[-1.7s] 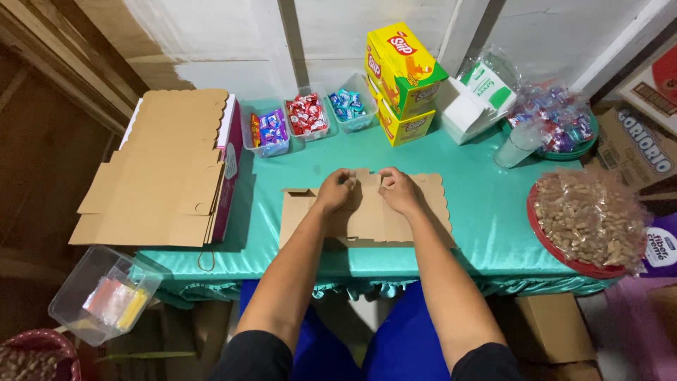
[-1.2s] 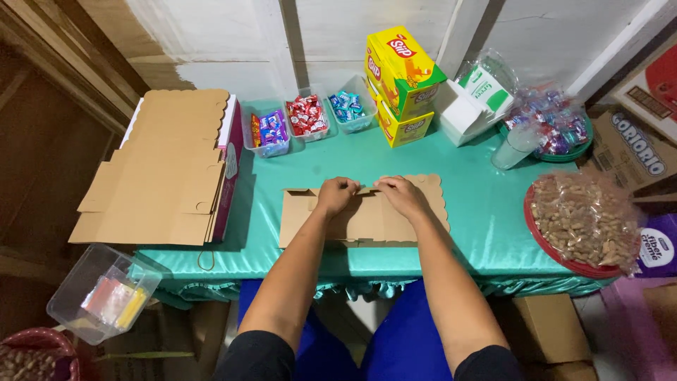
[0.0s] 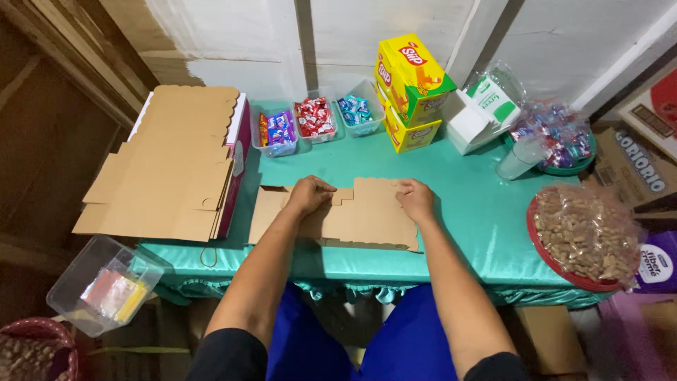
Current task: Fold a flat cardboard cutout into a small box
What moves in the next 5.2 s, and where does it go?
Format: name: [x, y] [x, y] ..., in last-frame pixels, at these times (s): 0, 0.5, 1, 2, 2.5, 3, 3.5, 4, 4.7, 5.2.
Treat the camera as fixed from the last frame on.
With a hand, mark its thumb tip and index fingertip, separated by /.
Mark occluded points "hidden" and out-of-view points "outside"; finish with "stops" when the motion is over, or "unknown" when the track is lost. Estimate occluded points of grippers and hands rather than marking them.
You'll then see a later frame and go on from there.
left hand: [329, 196]/[334, 190] [348, 191]/[349, 181] [352, 180]/[350, 186] [351, 195]/[350, 192] [353, 194]/[351, 192] [362, 187]/[364, 185] [393, 192]/[396, 184] [396, 193]/[397, 190] [397, 200]/[398, 190] [328, 253]/[344, 231]
right hand: [399, 196]/[399, 182] [395, 193]/[394, 178] [396, 182]/[394, 182] [353, 194]/[354, 196] [393, 193]/[393, 193] [403, 195]/[399, 189] [409, 192]/[410, 177] [407, 193]/[405, 188] [406, 194]/[404, 189] [402, 195]/[403, 188]

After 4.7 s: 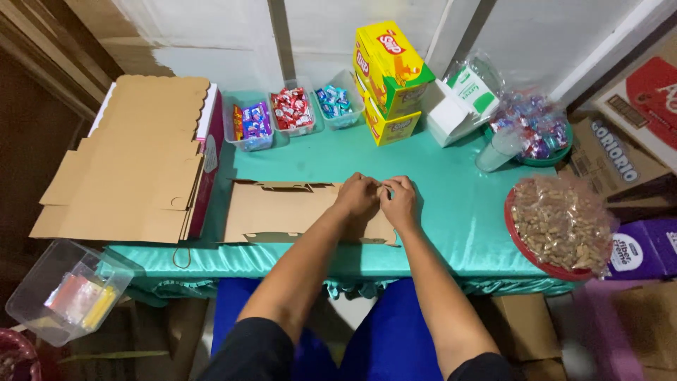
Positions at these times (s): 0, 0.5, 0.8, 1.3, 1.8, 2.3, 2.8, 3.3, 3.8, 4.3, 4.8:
brown cardboard box cutout: [312, 212] [311, 217] [305, 226] [334, 243] [336, 239] [343, 241] [343, 242] [339, 239] [340, 239] [340, 246] [342, 244]
left hand: [377, 196]/[379, 186] [305, 252]/[322, 229] [340, 247]/[334, 225] [348, 211]/[354, 195] [332, 226]/[328, 201] [342, 193]/[343, 176] [333, 190]/[320, 170] [338, 218]/[328, 194] stops
right hand: [385, 191]/[384, 186] [381, 191]/[383, 185] [382, 191]/[384, 178] [356, 208]/[371, 195] [338, 209]/[355, 189] [345, 191]/[348, 177] [338, 185]/[363, 169] [337, 186]/[357, 166] [335, 171]/[339, 150] [339, 181]/[334, 169] [307, 170]/[313, 165]

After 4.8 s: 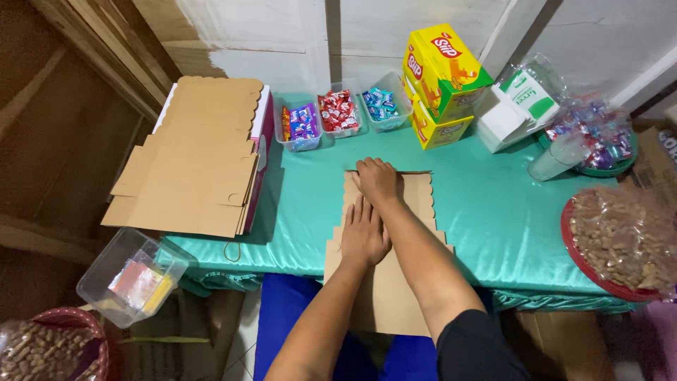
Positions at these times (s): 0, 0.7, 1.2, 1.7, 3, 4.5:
brown cardboard box cutout: [388, 249] [389, 252] [398, 251] [423, 245] [427, 242] [425, 240]
left hand: [388, 226]/[379, 200] [392, 226]/[381, 202] [397, 225]/[381, 203] [356, 211]/[341, 195] [356, 212]/[348, 190] [348, 189]/[341, 185]
right hand: [354, 172]/[360, 168] [383, 198]/[388, 178] [390, 192]/[401, 176] [393, 187]/[396, 176] [364, 195]/[352, 184] [359, 192]/[360, 190]

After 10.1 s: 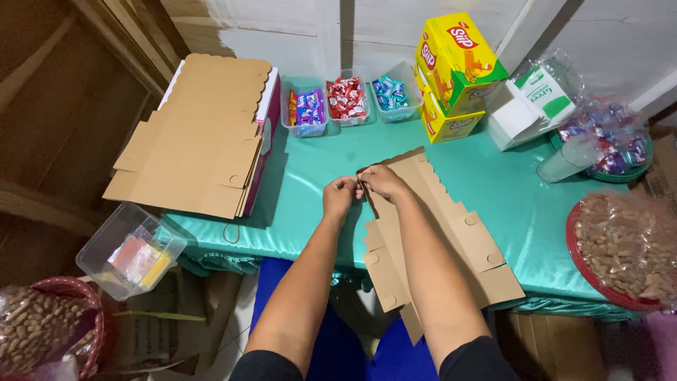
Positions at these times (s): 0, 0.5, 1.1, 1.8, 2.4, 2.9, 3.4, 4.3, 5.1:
brown cardboard box cutout: [428, 237] [426, 238] [434, 230] [448, 231] [452, 235] [455, 244] [449, 249] [447, 245] [443, 244]
left hand: [355, 180]/[358, 180] [356, 182]/[357, 182] [360, 185]/[360, 184] [358, 185]/[362, 187] [359, 224]/[366, 240] [355, 200]/[358, 201] [351, 200]/[350, 199] [343, 202]/[347, 200] [351, 200]/[356, 196]
right hand: [361, 178]/[359, 181] [385, 174]/[383, 165] [431, 158]/[433, 151] [405, 166]/[393, 158] [398, 179]/[384, 172] [383, 194]/[369, 191] [356, 190]/[357, 188] [354, 195]/[354, 193] [357, 203]/[353, 200]

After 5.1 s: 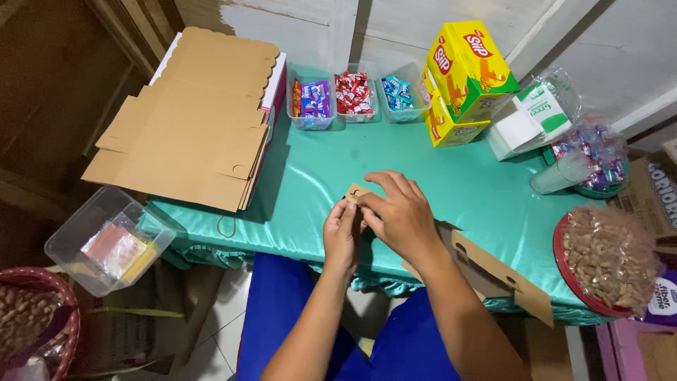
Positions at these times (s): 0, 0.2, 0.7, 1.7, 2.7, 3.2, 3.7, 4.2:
brown cardboard box cutout: [447, 254] [448, 255] [451, 253] [449, 254] [446, 259] [451, 266] [450, 266] [419, 261]
left hand: [353, 204]/[357, 200] [353, 204]/[358, 200] [351, 209]/[357, 207] [351, 208]/[356, 203] [351, 204]/[351, 201] [347, 201]/[349, 202] [350, 201]/[351, 202] [331, 199]/[335, 199]
right hand: [365, 207]/[362, 204] [362, 202]/[361, 202] [363, 199]/[362, 202] [358, 203]/[362, 207] [363, 211]/[355, 208] [375, 230]/[370, 217] [373, 227]/[369, 214] [413, 251]/[411, 223]

